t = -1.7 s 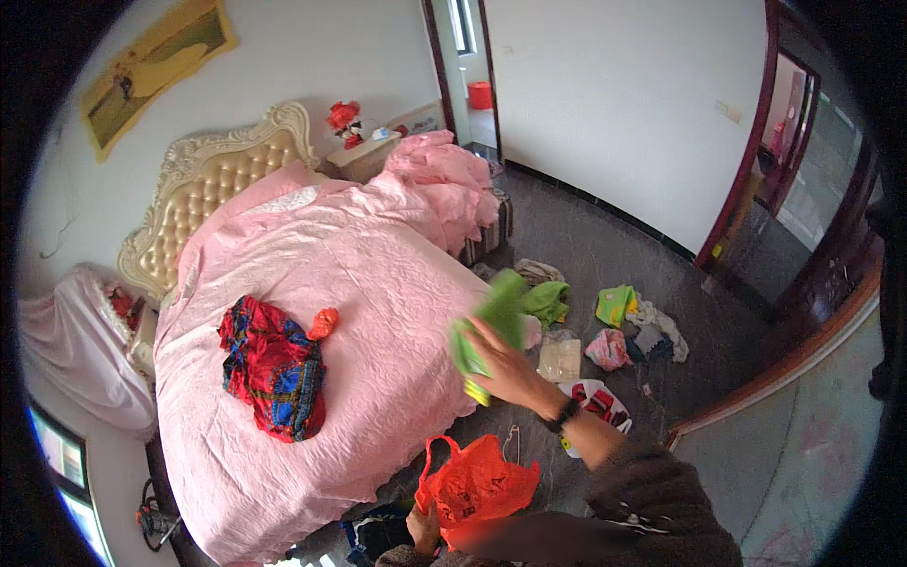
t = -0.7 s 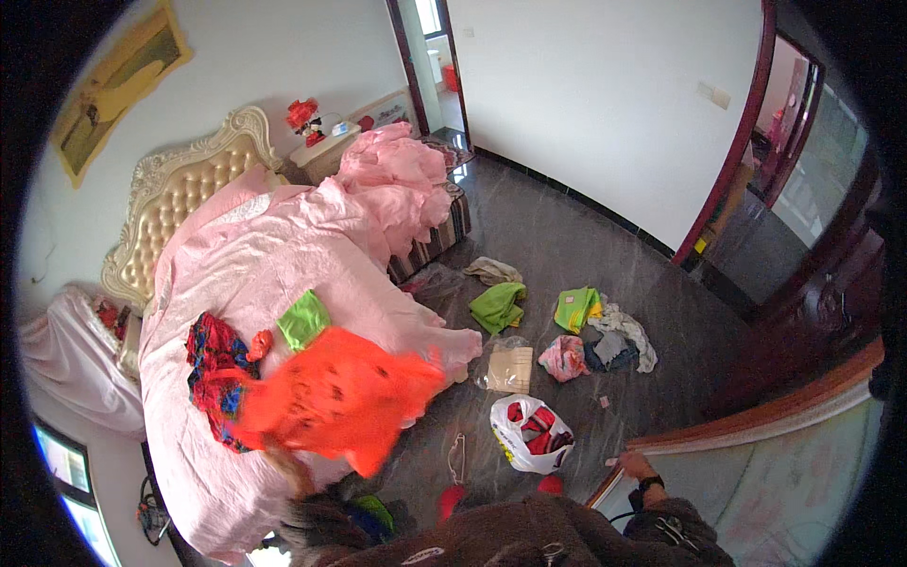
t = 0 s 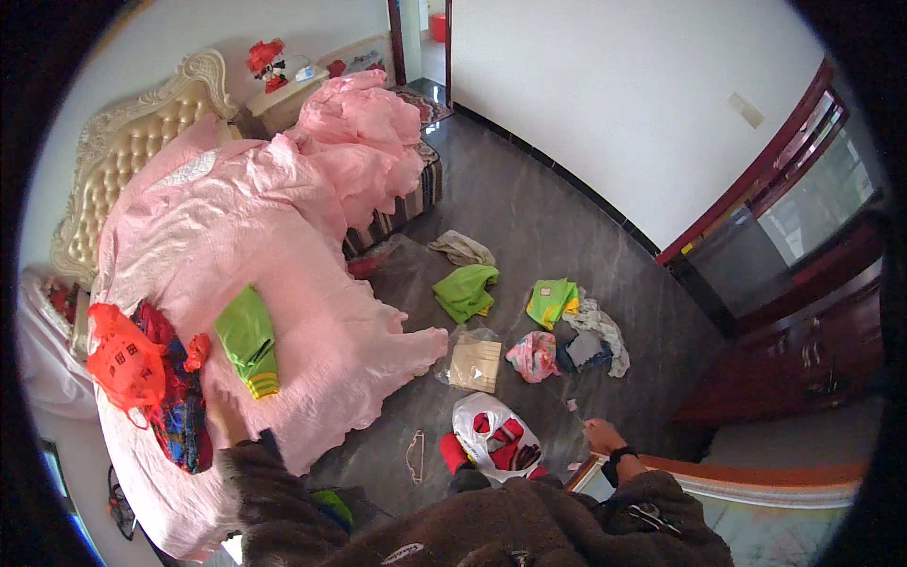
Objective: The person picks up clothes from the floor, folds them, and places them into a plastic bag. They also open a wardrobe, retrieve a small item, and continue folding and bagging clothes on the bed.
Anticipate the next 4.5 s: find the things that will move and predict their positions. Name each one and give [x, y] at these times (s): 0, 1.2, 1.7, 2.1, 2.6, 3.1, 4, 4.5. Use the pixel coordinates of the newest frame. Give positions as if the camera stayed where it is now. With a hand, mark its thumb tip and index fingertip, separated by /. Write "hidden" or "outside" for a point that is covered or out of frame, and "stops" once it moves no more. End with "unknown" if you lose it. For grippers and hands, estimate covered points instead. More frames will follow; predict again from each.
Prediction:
pink patterned garment: [533, 356] [533, 356] [533, 356] [533, 356] [533, 356] [517, 339] [510, 345] [553, 373]
plain green garment with yellow cuffs: [465, 292] [465, 292] [465, 292] [465, 292] [465, 292] [465, 292] [475, 317] [527, 334]
bunch of grey and denim clothes: [591, 340] [591, 340] [591, 340] [591, 340] [591, 340] [591, 333] [558, 329] [570, 329]
left hand: [212, 387]/[211, 377] [527, 402]/[516, 401] [524, 386]/[514, 387] [512, 386]/[509, 389] [508, 384]/[493, 391] [507, 347]/[497, 333] [492, 347]/[483, 340] [545, 367]/[531, 366]
right hand: [581, 431]/[584, 426] [628, 371]/[626, 365] [638, 348]/[642, 341] [613, 340]/[624, 352] [586, 366]/[582, 375] [600, 331]/[598, 317] [564, 331]/[560, 308] [581, 330]/[578, 307]

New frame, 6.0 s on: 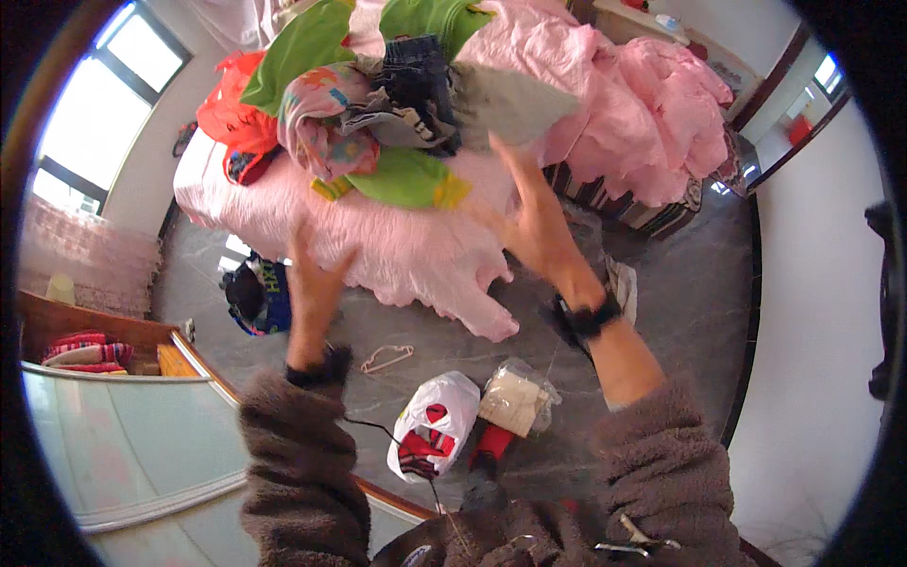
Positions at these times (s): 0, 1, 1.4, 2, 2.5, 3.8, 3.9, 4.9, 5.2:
folded beige garment: [513, 401] [513, 412] [553, 377] [562, 304] [562, 304] [572, 286] [569, 287] [601, 265] [567, 133]
clear plastic packaging bag: [520, 390] [513, 399] [556, 321] [453, 157] [359, 41] stops
translucent plastic bag with red print: [560, 214] [560, 214] [560, 214] [560, 214] [560, 214] [560, 214] [560, 214] [640, 241] [658, 139]
left hand: [355, 252]/[311, 217] [491, 466]/[490, 463] [449, 480]/[448, 476] [423, 458]/[423, 453] [514, 405]/[506, 396] [568, 285]/[551, 275] [568, 283]/[552, 279] [601, 306]/[602, 282] [593, 206]/[587, 192]
right hand: [480, 213]/[504, 148] [532, 414]/[537, 415] [571, 341]/[570, 341] [524, 150]/[518, 135] [624, 369]/[625, 373] [574, 264]/[567, 262] [569, 236]/[566, 233] [598, 314]/[595, 297] [610, 168]/[589, 163]

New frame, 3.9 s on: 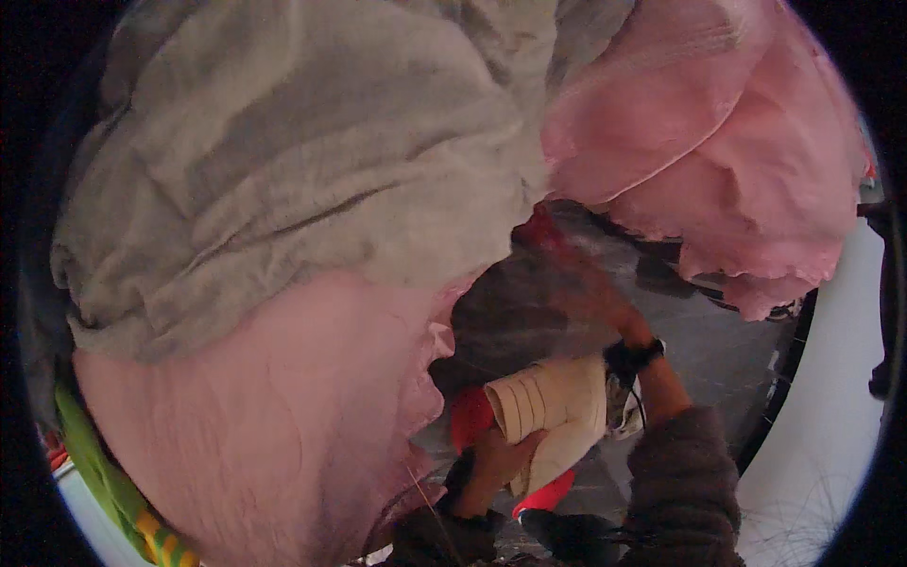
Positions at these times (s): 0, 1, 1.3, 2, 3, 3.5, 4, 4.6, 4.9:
folded beige garment: [550, 411] [599, 539] hidden hidden hidden hidden hidden hidden hidden
translucent plastic bag with red print: [556, 255] [693, 500] hidden hidden hidden hidden hidden hidden hidden
left hand: [545, 438]/[521, 406] outside unknown
right hand: [571, 313]/[567, 294] outside/[573, 536] unknown

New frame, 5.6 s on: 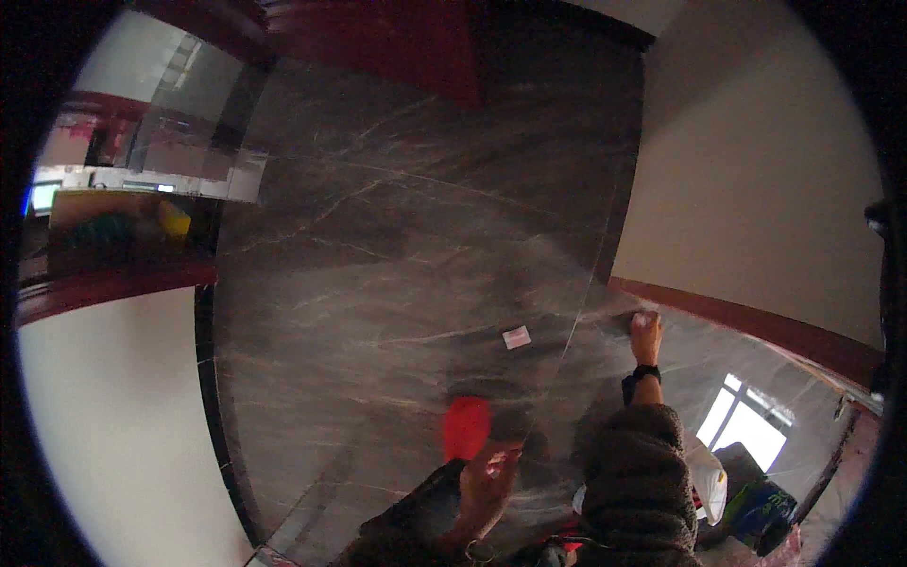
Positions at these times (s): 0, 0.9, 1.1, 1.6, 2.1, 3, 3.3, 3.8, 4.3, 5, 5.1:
small pink packet: [642, 319] [583, 536] [569, 566] [387, 528] hidden hidden hidden hidden hidden hidden hidden
small pink packet: [516, 337] [540, 458] [545, 485] [423, 351] [527, 368] hidden hidden hidden hidden hidden hidden
left hand: [514, 454]/[516, 444] [585, 529]/[586, 500] [567, 551]/[570, 521] [387, 525]/[389, 441] unknown
right hand: [632, 323]/[639, 314] [564, 522]/[572, 499] outside/[606, 555] unknown

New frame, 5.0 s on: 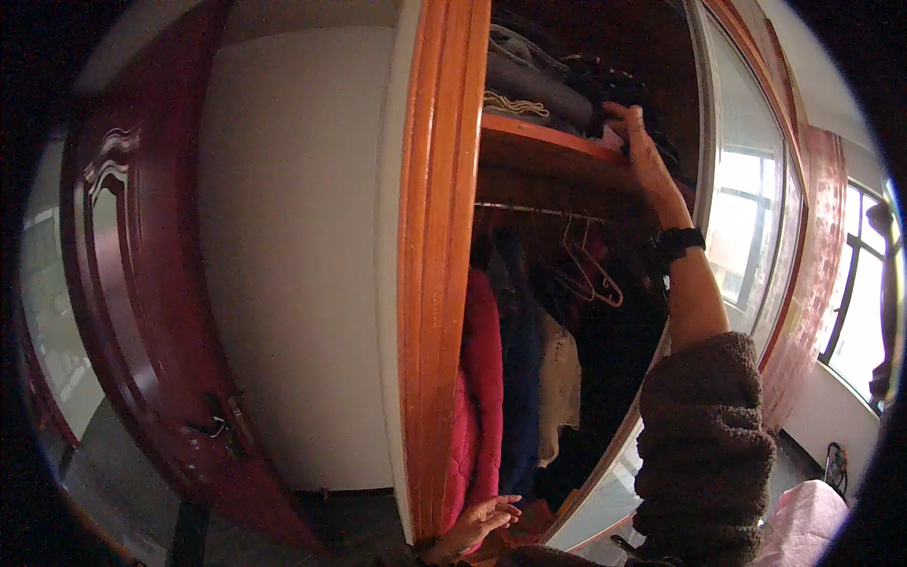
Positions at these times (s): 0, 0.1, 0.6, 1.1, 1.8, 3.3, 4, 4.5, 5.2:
frosted floral sliding wardrobe door: [744, 269] [744, 269] [719, 315] [699, 347] [611, 356] hidden hidden hidden hidden
left hand: [508, 515]/[517, 499] [507, 515]/[517, 501] outside/[497, 555] outside outside [749, 511]/[748, 513] unknown
right hand: [627, 110]/[605, 112] [659, 123]/[637, 110] [672, 379]/[676, 371] [668, 388]/[664, 380] [570, 501]/[566, 488] outside unknown

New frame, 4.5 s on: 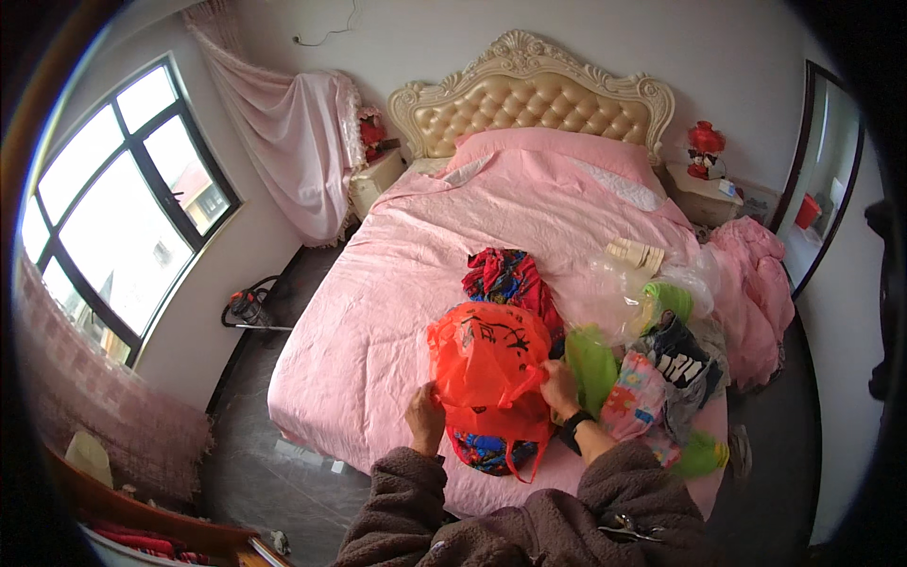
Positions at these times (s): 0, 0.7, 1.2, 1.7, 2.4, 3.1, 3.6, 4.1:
green pants with yellow cuffs: [592, 366] [592, 366] [592, 366] [592, 366] [592, 366] [577, 387] [612, 369] [676, 272]
red plastic bag: [489, 369] [465, 350] [485, 380] [483, 370] [421, 337] [446, 332] [447, 349] [368, 348]
left hand: [434, 396]/[433, 379] [407, 371]/[404, 354] [398, 393]/[399, 371] [393, 399]/[394, 415] [341, 371]/[361, 375] [417, 404]/[378, 374] [491, 416]/[479, 389] [388, 346]/[361, 336]
right hand: [541, 374]/[540, 361] [485, 301]/[478, 272] [530, 391]/[532, 381] [531, 316]/[534, 301] [612, 351]/[611, 346] [562, 447]/[572, 422] [637, 371]/[632, 357] [737, 285]/[720, 258]

